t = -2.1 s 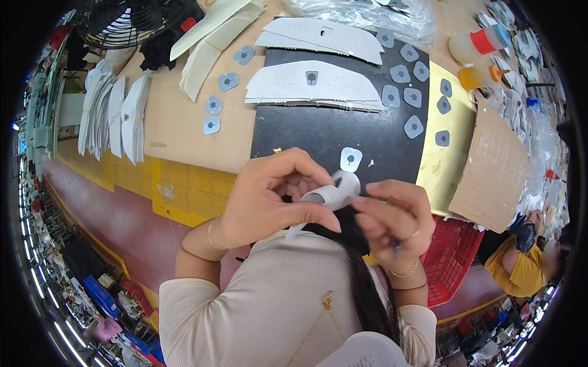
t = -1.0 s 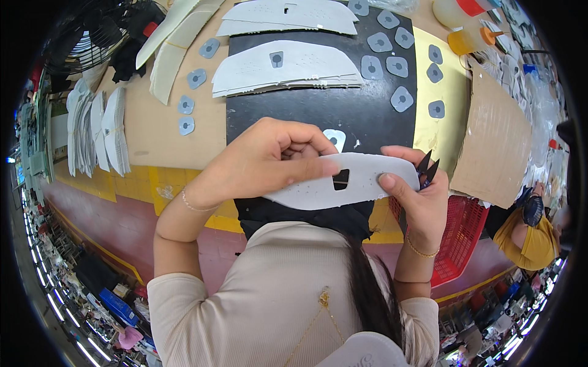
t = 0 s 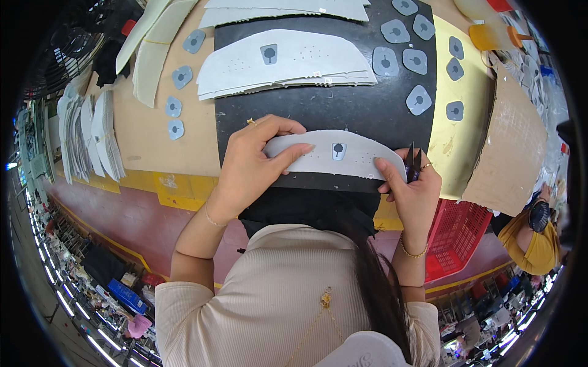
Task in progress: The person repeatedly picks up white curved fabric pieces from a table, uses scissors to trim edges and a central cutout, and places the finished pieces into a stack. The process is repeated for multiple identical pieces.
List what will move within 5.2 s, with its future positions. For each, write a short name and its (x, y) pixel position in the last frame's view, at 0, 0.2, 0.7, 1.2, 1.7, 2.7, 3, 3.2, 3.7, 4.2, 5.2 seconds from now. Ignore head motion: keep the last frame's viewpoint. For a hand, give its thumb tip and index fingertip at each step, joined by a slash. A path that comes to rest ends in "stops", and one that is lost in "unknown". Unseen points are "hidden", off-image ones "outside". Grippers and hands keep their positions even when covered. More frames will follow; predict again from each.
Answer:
black thread snips: (413, 166) (412, 164) (413, 164) (413, 164) (412, 163) (386, 207) (359, 193) (358, 193) (355, 194) stops
left hand: (307, 148)/(299, 133) (304, 148)/(296, 133) (306, 149)/(297, 133) (306, 149)/(297, 133) (306, 148)/(298, 135) (307, 172)/(317, 155) (314, 172)/(323, 153) (312, 171)/(327, 153) (309, 171)/(325, 154) (312, 179)/(324, 159) (317, 152)/(319, 130)
right hand: (378, 159)/(389, 158) (377, 159)/(389, 159) (379, 158)/(390, 159) (379, 158)/(390, 158) (378, 157)/(389, 160) (393, 200)/(382, 162) (370, 184)/(357, 150) (367, 182)/(356, 149) (364, 184)/(356, 148) (365, 181)/(355, 146) (359, 181)/(347, 151)

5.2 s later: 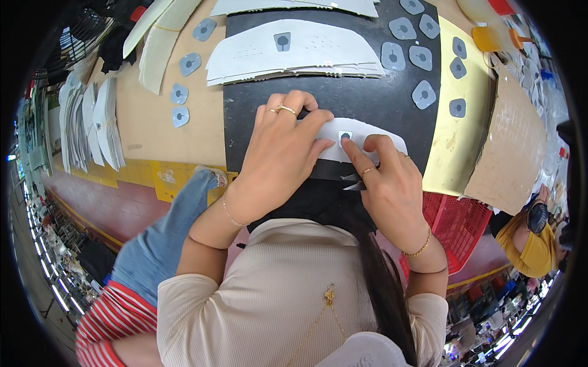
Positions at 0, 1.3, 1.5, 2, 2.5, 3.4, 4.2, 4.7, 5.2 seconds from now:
white curved fabric piece with cutout: (347, 139) (345, 170) (337, 208) (340, 198) (336, 200) (339, 186) (345, 146) stops
black thread snips: (356, 183) (367, 193) (368, 224) (372, 212) (391, 196) (399, 190) (419, 149) (417, 150) (417, 154)
small gray patch with dark keyhole mark: (345, 138) (345, 138) (348, 152) (345, 152) (347, 151) (345, 142) stops
left hand: (323, 143)/(326, 120) (322, 177)/(326, 166) (324, 200)/(329, 179) (313, 200)/(315, 186) (320, 210)/(312, 206) (313, 186)/(307, 176) (313, 144)/(306, 126) stops
right hand: (364, 172)/(353, 142) (371, 185)/(363, 168) (367, 220)/(356, 204) (352, 213)/(354, 199) (365, 200)/(373, 192) (376, 191)/(380, 180) (388, 144)/(396, 135) stops

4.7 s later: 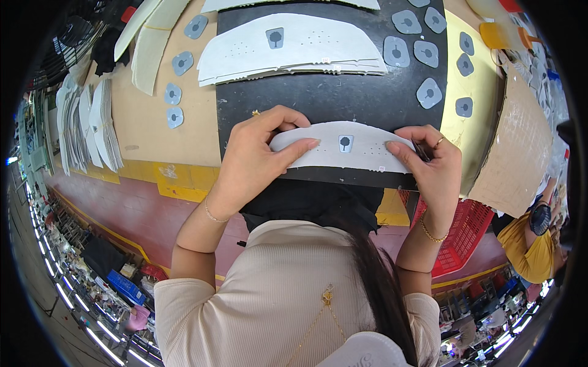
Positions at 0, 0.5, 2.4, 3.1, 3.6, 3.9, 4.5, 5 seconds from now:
black thread snips: (422, 151) (421, 155) (420, 154) (419, 154) (418, 154) (417, 154) (415, 154) (374, 183)
left hand: (311, 143)/(303, 126) (312, 142)/(303, 125) (312, 140)/(305, 124) (314, 140)/(306, 124) (312, 140)/(304, 125) (313, 140)/(304, 125) (313, 140)/(306, 124) (314, 157)/(328, 141)
right hand: (390, 145)/(399, 135) (390, 147)/(398, 139) (390, 145)/(398, 139) (390, 147)/(398, 140) (390, 147)/(398, 140) (391, 145)/(397, 139) (392, 145)/(400, 134) (376, 166)/(365, 143)

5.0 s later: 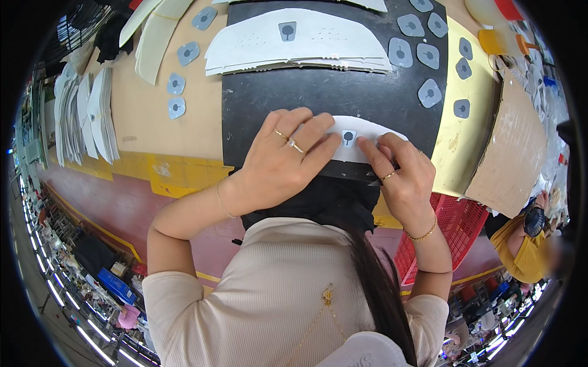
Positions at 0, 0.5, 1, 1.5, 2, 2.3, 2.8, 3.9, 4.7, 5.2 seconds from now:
white curved fabric piece with cutout: (348, 139) (348, 140) (348, 141) (347, 140) (349, 139) (348, 139) (324, 87) (295, 34) stops
white curved fabric piece with cutout: hidden hidden hidden hidden hidden outside outside outside (332, 151) (363, 166)
black thread snips: (374, 179) (371, 181) hidden hidden hidden (413, 172) (424, 110) (435, 113) (420, 164) (470, 195)
small gray patch with dark keyhole mark: (348, 138) (348, 138) (348, 138) (348, 138) (348, 138) (348, 137) (324, 83) (293, 32) stops
small gray patch with dark keyhole mark: (429, 93) (429, 93) (429, 93) (429, 93) (429, 93) (429, 93) hidden (424, 93) (383, 138) (381, 129)
left hand: (316, 151)/(331, 136) (316, 154)/(329, 143) (317, 167)/(330, 150) (319, 172)/(331, 158) (308, 173)/(333, 151) (317, 144)/(324, 111) (286, 79)/(277, 67) outside (285, 130)/(266, 76) (317, 148)/(291, 111)
right hand: (375, 163)/(366, 139) (376, 162)/(365, 140) (377, 169)/(360, 143) (373, 170)/(358, 142) (384, 182)/(352, 149) (395, 157)/(396, 122) (390, 94)/(398, 70) (419, 105)/(434, 88) (390, 170)/(376, 116) (428, 211)/(428, 182)

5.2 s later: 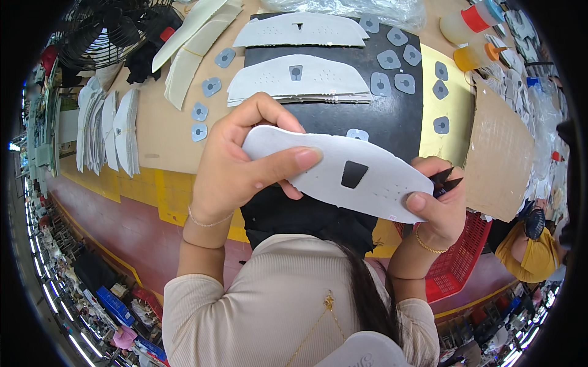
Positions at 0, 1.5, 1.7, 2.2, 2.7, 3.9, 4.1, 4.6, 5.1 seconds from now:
white curved fabric piece with cutout: (353, 174) (333, 177) (333, 179) (332, 182) (335, 186) (335, 193) (336, 189) (335, 214) (336, 218)
black thread snips: (441, 184) (363, 187) (364, 188) (368, 194) (366, 194) (365, 200) (363, 196) (381, 195) (361, 200)
left hand: (313, 151)/(296, 128) (335, 196)/(333, 180) (336, 198)/(335, 183) (337, 201)/(338, 189) (338, 204)/(334, 193) (341, 210)/(333, 200) (343, 208)/(337, 196) (335, 178)/(341, 201) (340, 177)/(340, 203)
right hand: (406, 202)/(405, 180) (349, 210)/(367, 177) (348, 212)/(367, 181) (354, 211)/(370, 186) (355, 210)/(369, 180) (357, 213)/(369, 188) (356, 208)/(366, 185) (369, 212)/(384, 188) (357, 216)/(361, 187)

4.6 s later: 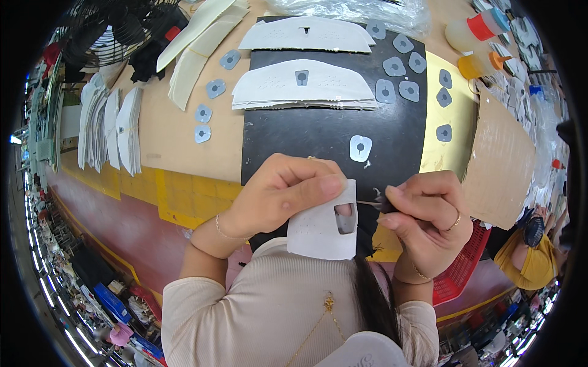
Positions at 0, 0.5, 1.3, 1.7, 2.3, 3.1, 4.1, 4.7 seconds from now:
white curved fabric piece with cutout: (336, 220) (335, 224) (336, 224) (336, 226) (338, 228) (338, 228) (340, 186) (342, 190)
black thread snips: (383, 203) (363, 208) (365, 209) (363, 212) (362, 213) (361, 212) (368, 199) (369, 202)
left hand: (338, 186)/(343, 208) (343, 185)/(342, 210) (352, 180)/(346, 217) (356, 183)/(345, 219) (357, 188)/(341, 220) (357, 192)/(343, 218) (341, 220)/(347, 196) (341, 223)/(347, 201)
right hand: (371, 219)/(386, 197) (358, 223)/(363, 195) (360, 219)/(371, 204) (361, 228)/(369, 203) (361, 229)/(370, 204) (362, 228)/(368, 204) (358, 222)/(370, 185) (361, 220)/(372, 191)

